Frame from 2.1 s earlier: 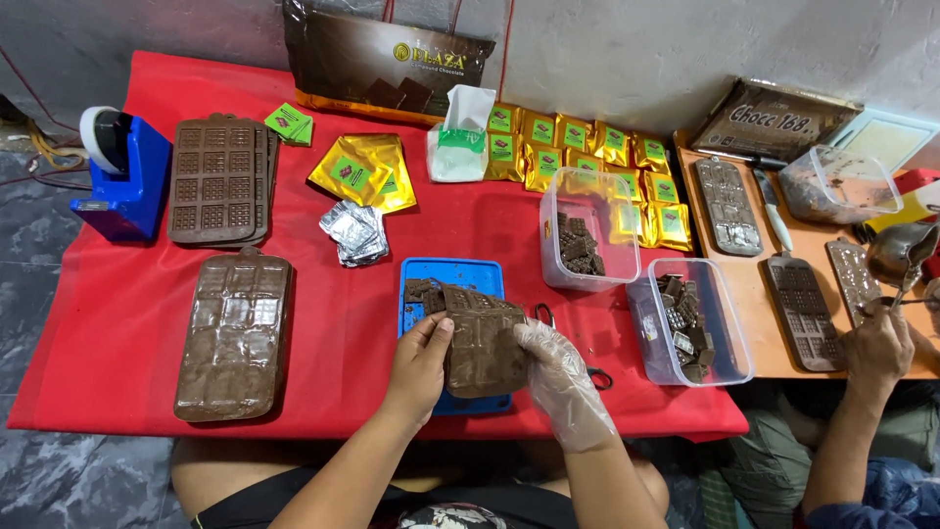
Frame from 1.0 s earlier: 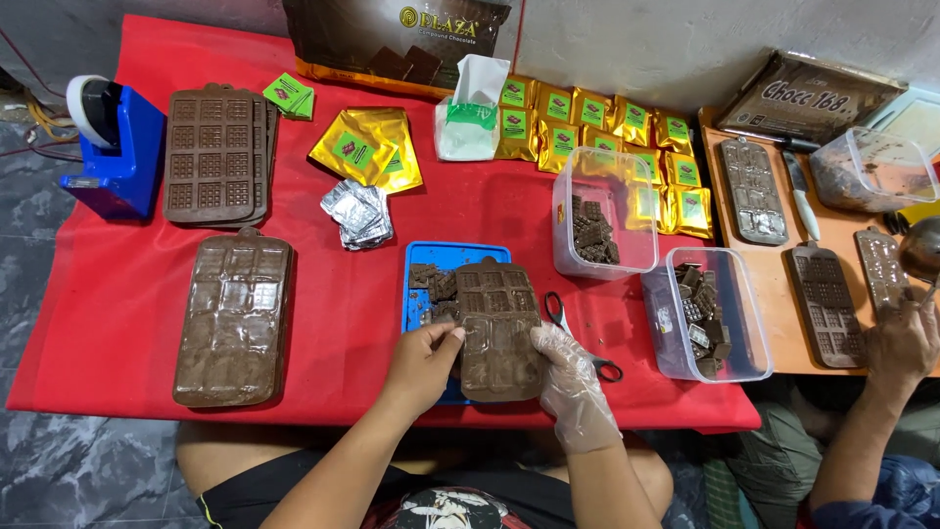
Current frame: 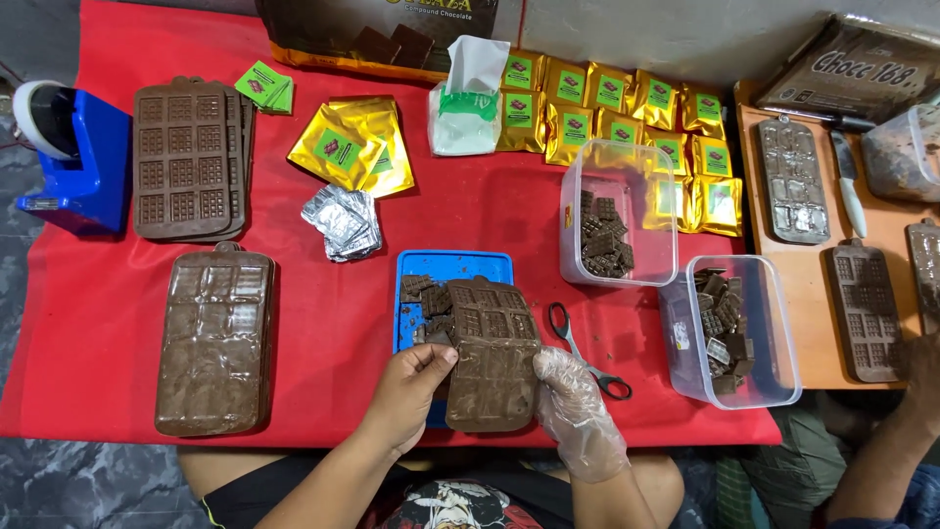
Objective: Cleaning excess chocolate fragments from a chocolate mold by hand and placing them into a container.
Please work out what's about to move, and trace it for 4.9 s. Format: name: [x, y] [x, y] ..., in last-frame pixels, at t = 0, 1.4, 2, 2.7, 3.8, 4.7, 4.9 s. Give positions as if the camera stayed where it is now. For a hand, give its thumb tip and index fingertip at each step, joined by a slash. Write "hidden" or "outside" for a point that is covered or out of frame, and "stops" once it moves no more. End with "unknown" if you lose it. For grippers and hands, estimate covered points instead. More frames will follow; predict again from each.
small chocolate piece: [468, 363] [474, 373] [477, 371] [478, 367] [438, 331] hidden hidden
left hand: [453, 355]/[459, 359] [471, 372]/[480, 360] [480, 369]/[491, 351] [468, 371]/[478, 340] [416, 341]/[428, 339] [480, 363]/[469, 338] [487, 360]/[496, 346]
right hand: [538, 355]/[521, 384] [541, 357]/[534, 365] [546, 363]/[539, 357] [543, 356]/[524, 348] [554, 355]/[543, 341] [545, 354]/[517, 339] [542, 353]/[512, 340]

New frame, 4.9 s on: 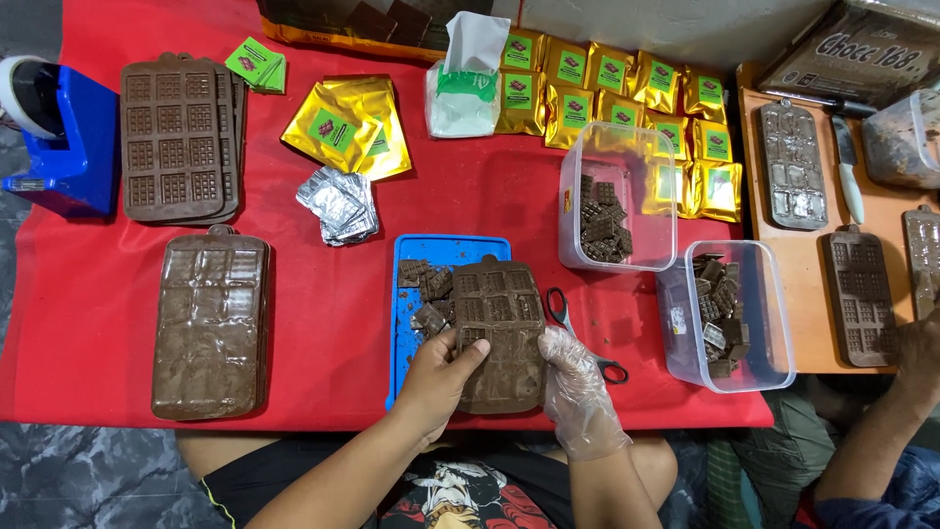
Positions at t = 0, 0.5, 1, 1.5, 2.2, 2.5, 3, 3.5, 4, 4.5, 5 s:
small chocolate piece: hidden hidden hidden [504, 345] [504, 345] [504, 345] [501, 347] [498, 347] [447, 321] [436, 318] hidden
left hand: [484, 343]/[493, 330] [483, 340]/[496, 329] [484, 335]/[499, 324] [488, 338]/[495, 317] [488, 342]/[464, 306] [483, 349]/[471, 296] [483, 348]/[499, 326] [494, 352]/[494, 346] [436, 329]/[430, 325] [431, 326]/[421, 324] [445, 329]/[435, 323]
right hand: [540, 336]/[510, 323] [539, 338]/[509, 323] [539, 338]/[512, 320] [538, 337]/[510, 321] [538, 340]/[528, 322] [538, 341]/[529, 323] [536, 341]/[530, 327] [529, 339]/[521, 322] [540, 330]/[535, 318] [543, 326]/[536, 309] [547, 333]/[541, 318]

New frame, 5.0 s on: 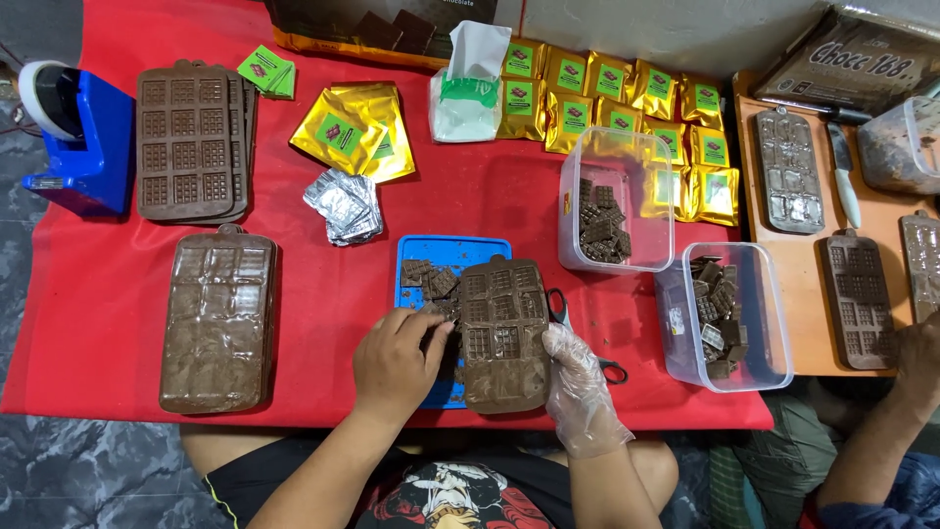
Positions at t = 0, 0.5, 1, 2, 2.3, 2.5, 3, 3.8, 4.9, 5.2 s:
small chocolate piece: hidden hidden hidden hidden hidden [523, 346] [523, 346] [522, 347] [434, 326] [434, 326]
left hand: [447, 327]/[437, 321] [448, 325]/[443, 320] [444, 333]/[429, 315] [472, 358]/[447, 313] [472, 360]/[450, 316] [475, 360]/[455, 318] [477, 361]/[461, 320] [507, 374]/[489, 329] [429, 345]/[428, 307] [429, 347]/[432, 306]
right hand: [547, 333]/[541, 318] [545, 331]/[538, 316] [543, 336]/[537, 321] [537, 341]/[526, 336] [537, 345]/[532, 339] [532, 346]/[530, 332] [520, 350]/[521, 336] [510, 343]/[501, 319] [520, 356]/[524, 339] [521, 352]/[526, 337]

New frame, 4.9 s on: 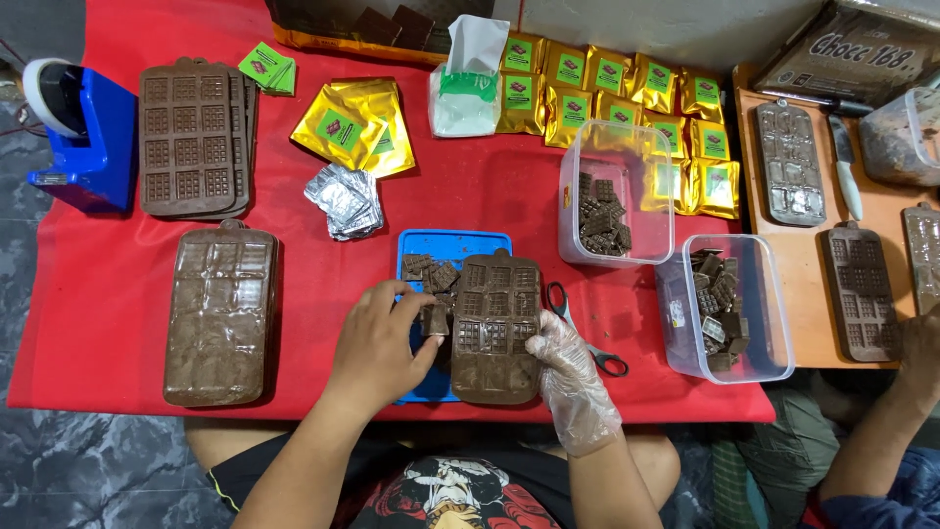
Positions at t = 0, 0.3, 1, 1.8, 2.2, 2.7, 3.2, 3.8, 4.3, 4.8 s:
left hand: [429, 338]/[428, 300] [430, 339]/[433, 299] [462, 370]/[468, 380] [458, 349]/[463, 354] [455, 347]/[461, 353] [457, 348]/[466, 344] [453, 360]/[478, 342] [453, 359]/[479, 354] [454, 363]/[478, 358] [454, 366]/[480, 359]
right hand: [520, 348]/[524, 331] [521, 343]/[526, 328] [534, 335]/[524, 311] [548, 339]/[546, 337] stops

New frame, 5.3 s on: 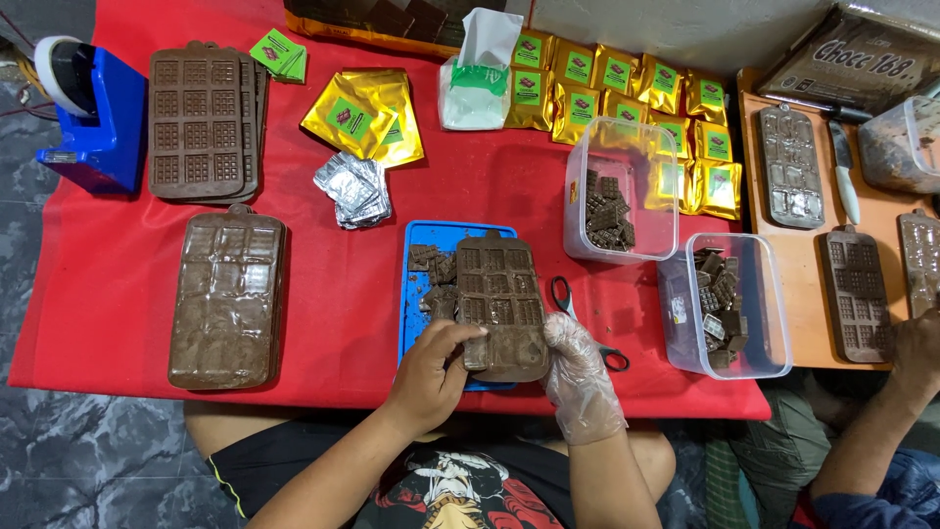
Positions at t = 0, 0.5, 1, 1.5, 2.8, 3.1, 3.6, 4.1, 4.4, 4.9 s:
left hand: [463, 349]/[482, 335] [466, 354]/[481, 342] [464, 349]/[478, 344] [444, 351]/[466, 344] [487, 359]/[495, 355] [486, 351]/[497, 350] [482, 348]/[495, 345] [479, 337]/[494, 342] [480, 334]/[496, 338] [488, 348]/[495, 328]

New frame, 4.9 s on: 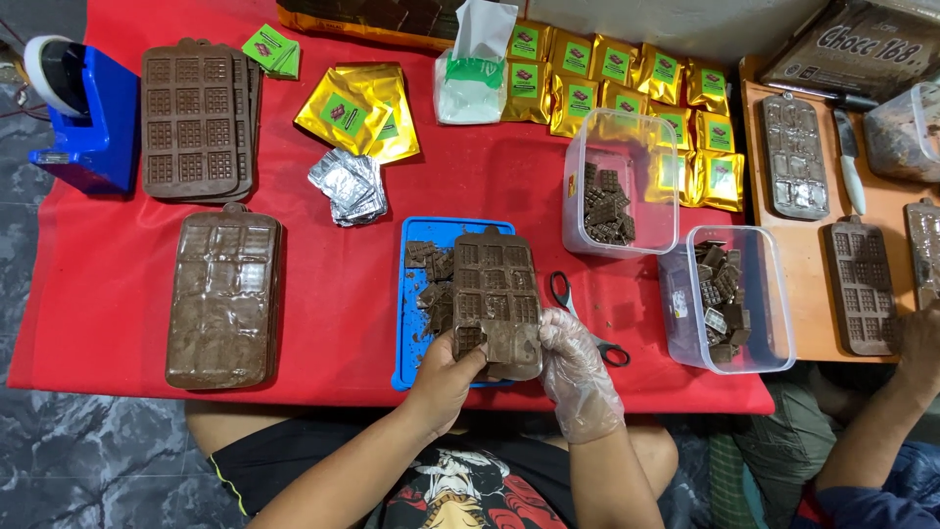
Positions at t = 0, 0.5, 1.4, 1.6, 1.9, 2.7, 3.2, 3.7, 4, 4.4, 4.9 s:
brown silicone chocolate mold: [496, 304] [498, 303] [495, 304] [497, 305] [496, 305] [512, 304] [518, 302] [507, 301] [500, 300] [480, 299] [479, 299]
small chocolate piece: [501, 342] [502, 341] [500, 349] [501, 349] [504, 352] [454, 334] [451, 338] hidden hidden hidden hidden
left hand: [487, 346]/[494, 326] [493, 339]/[495, 331] [485, 352]/[504, 328] [489, 351]/[507, 329] [497, 350]/[508, 339] [427, 330]/[451, 324] [434, 333]/[432, 329] [451, 351]/[471, 339] [455, 353]/[442, 343] [483, 350]/[505, 353] [485, 353]/[496, 346]
right hand: [542, 331]/[543, 332] [540, 330]/[540, 328] [542, 332]/[545, 335] [541, 333]/[544, 333] [542, 333]/[544, 333] [548, 312]/[545, 306] [564, 302]/[557, 304] [547, 324]/[546, 320] [541, 325]/[541, 320] [512, 336]/[515, 334] [517, 335]/[523, 320]

